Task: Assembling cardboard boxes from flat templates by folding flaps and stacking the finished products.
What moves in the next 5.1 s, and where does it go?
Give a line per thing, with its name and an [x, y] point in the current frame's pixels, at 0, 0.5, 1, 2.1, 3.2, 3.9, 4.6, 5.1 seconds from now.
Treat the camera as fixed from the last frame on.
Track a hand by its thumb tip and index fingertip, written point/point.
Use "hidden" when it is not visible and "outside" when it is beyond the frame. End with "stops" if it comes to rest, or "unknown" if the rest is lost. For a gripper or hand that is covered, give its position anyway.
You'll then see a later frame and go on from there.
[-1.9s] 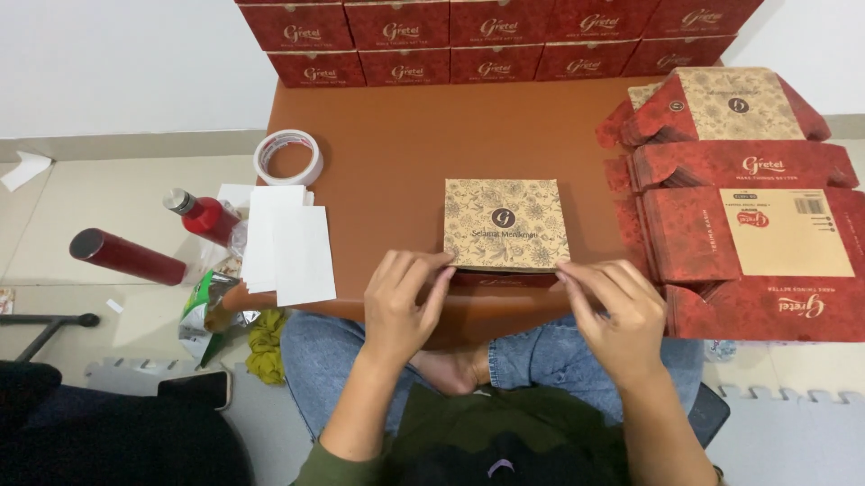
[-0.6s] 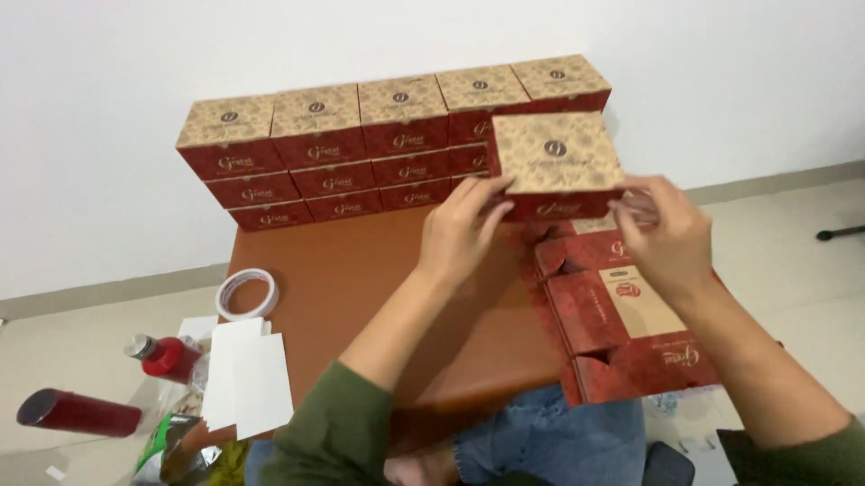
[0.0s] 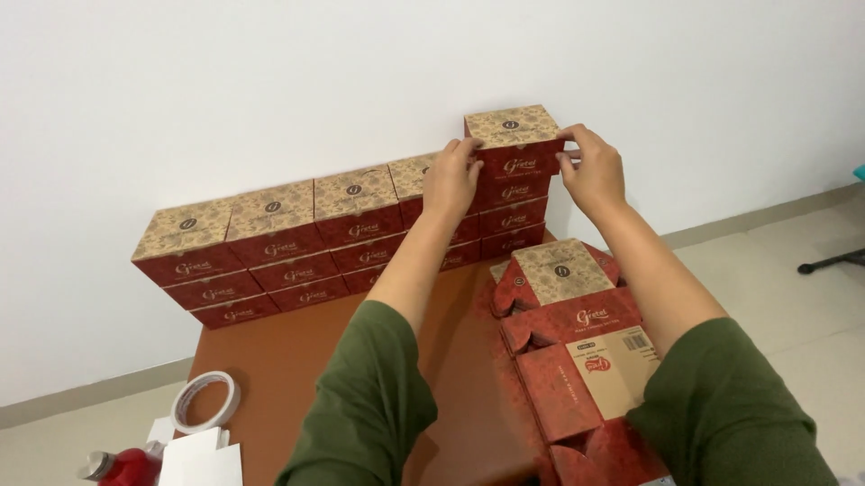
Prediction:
flat red and tan cardboard box template: [599, 344] [599, 344] [599, 344] [603, 346] [611, 342] [445, 394] [366, 393] [368, 387]
left hand: [479, 164]/[479, 146] [478, 162]/[478, 148] [514, 317]/[510, 294] [567, 468]/[572, 396] [573, 469]/[531, 367] outside/[405, 481] [326, 480]/outside [329, 474]/[311, 475]
right hand: [564, 157]/[561, 139] [556, 153]/[554, 134] [587, 335]/[581, 291] outside/[580, 439] [685, 461]/[669, 433] [550, 460]/[562, 424] [458, 430]/[466, 426] [457, 429]/[446, 412]

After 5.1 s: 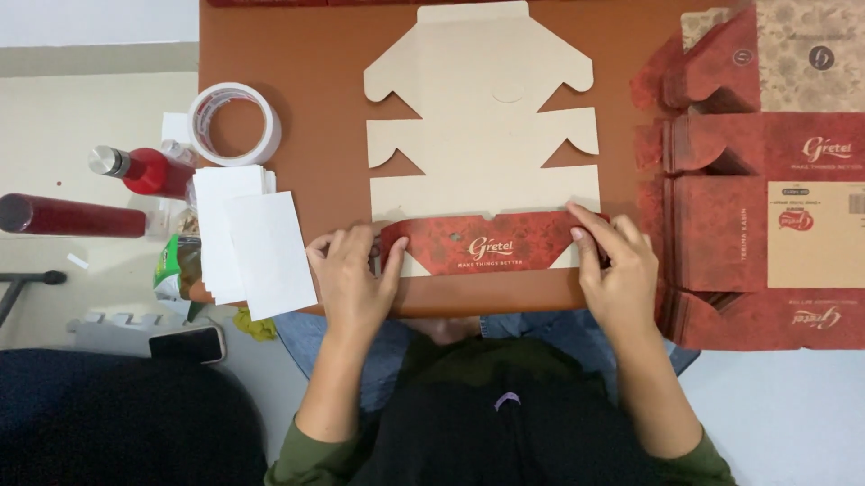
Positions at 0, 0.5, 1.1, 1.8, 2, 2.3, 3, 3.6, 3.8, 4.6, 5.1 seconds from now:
left hand: [408, 240]/[387, 236] [400, 239]/[393, 219] [450, 252]/[454, 241] [410, 253]/[412, 230] [405, 254]/[406, 231] [404, 252]/[409, 233] [401, 256]/[403, 236] [385, 256]/[400, 236] stops
right hand: [573, 231]/[567, 210] [569, 228]/[560, 214] [547, 252]/[521, 227] [571, 261]/[543, 228] [572, 265]/[551, 232] [461, 266]/[441, 230] [568, 274]/[554, 235] [385, 327]/[396, 268] [433, 322]/[439, 269] [425, 292]/[435, 244] [517, 263]/[520, 220]

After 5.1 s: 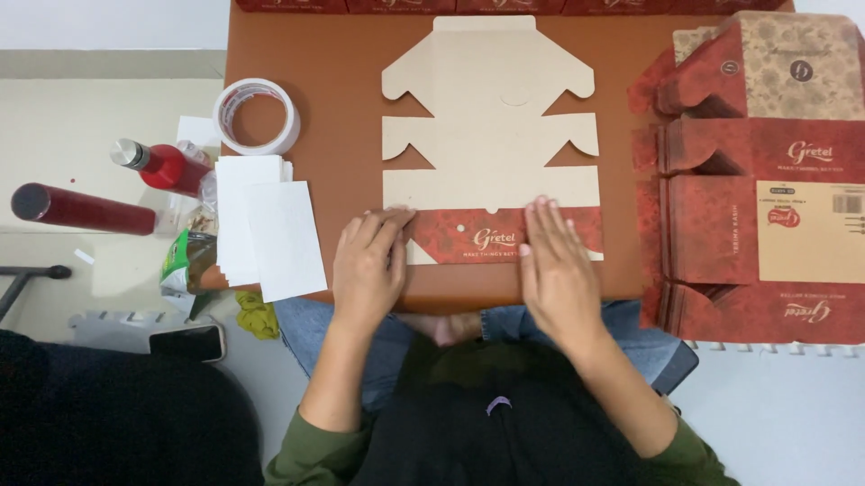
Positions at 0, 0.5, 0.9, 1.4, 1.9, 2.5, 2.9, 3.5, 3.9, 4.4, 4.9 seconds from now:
flat red and tan cardboard box template: [489, 154] [491, 174] [494, 232] [492, 210] stops
left hand: [397, 234]/[415, 215] [449, 315]/[426, 232] [399, 275]/[381, 285] [409, 227]/[388, 227] [399, 226]/[387, 229] [402, 225]/[379, 193] [456, 227]/[434, 184] [557, 264]/[536, 202] [426, 250]/[404, 204] [415, 222]/[384, 174] [428, 159]/[389, 99]
right hand: [524, 247]/[527, 207] [525, 310]/[556, 223] [610, 273]/[620, 276] [586, 228]/[615, 190] [524, 234]/[525, 195] [539, 235]/[541, 191] [564, 235]/[569, 193] [568, 234]/[566, 193] [562, 222]/[561, 183] [554, 242]/[565, 210] [547, 285]/[546, 265]

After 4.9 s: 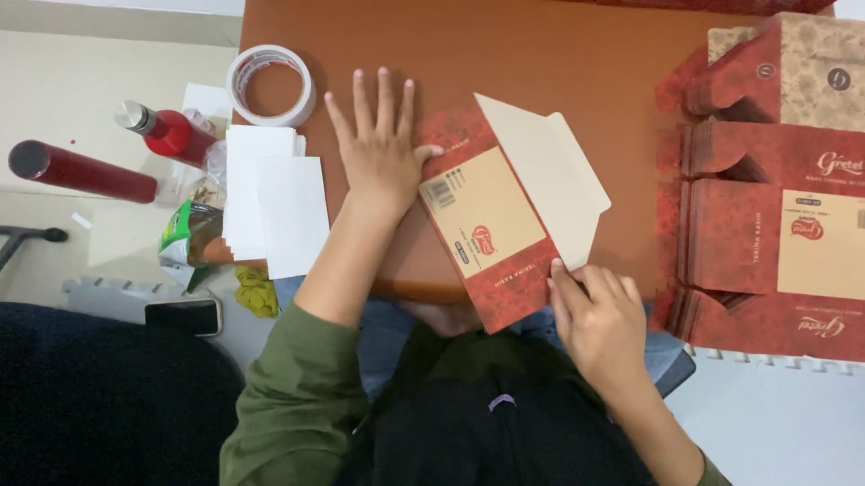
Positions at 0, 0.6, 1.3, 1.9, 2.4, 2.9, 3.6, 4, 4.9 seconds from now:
flat red and tan cardboard box template: [503, 203] [505, 197] [506, 199] [512, 215] [524, 206] [487, 217] [455, 216] [463, 220] [466, 211]
left hand: [443, 146]/[407, 81] [458, 214]/[439, 161] [462, 217]/[451, 165] [456, 212]/[453, 174] [559, 274]/[540, 254] [396, 239]/[390, 210] [442, 237]/[417, 179] [447, 236]/[431, 188] [443, 226]/[434, 181]
right hand: [555, 281]/[557, 261] [531, 275]/[596, 203] [535, 153]/[552, 112] [563, 270]/[573, 240] [586, 257]/[582, 243] [635, 245]/[617, 234] [467, 297]/[471, 230] [470, 129]/[479, 76] [487, 239]/[497, 181]

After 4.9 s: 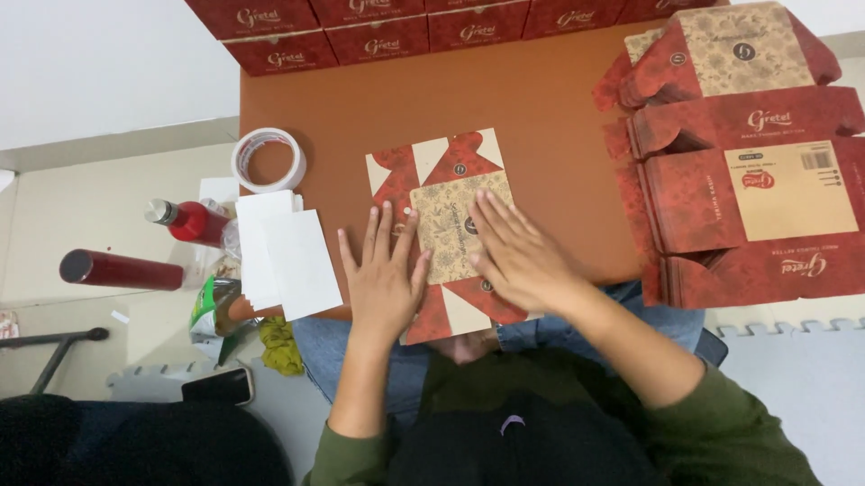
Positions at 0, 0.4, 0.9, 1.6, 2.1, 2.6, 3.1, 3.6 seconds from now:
flat red and tan cardboard box template: [449, 236] [457, 239] [446, 230] [480, 143] [480, 135] [484, 160] [481, 159] [478, 166]
left hand: [431, 252]/[417, 216] [426, 248]/[419, 214] [413, 246]/[399, 201] [473, 249]/[472, 223] [465, 234]/[449, 180] [458, 295]/[464, 277] [467, 295]/[467, 277] [474, 295]/[471, 286]
right hand: [473, 257]/[472, 207] [448, 141]/[456, 97] [497, 303]/[499, 241] [535, 105]/[571, 38] [562, 193]/[545, 186] [560, 297]/[549, 276] [539, 276]/[536, 236] [542, 266]/[523, 239]

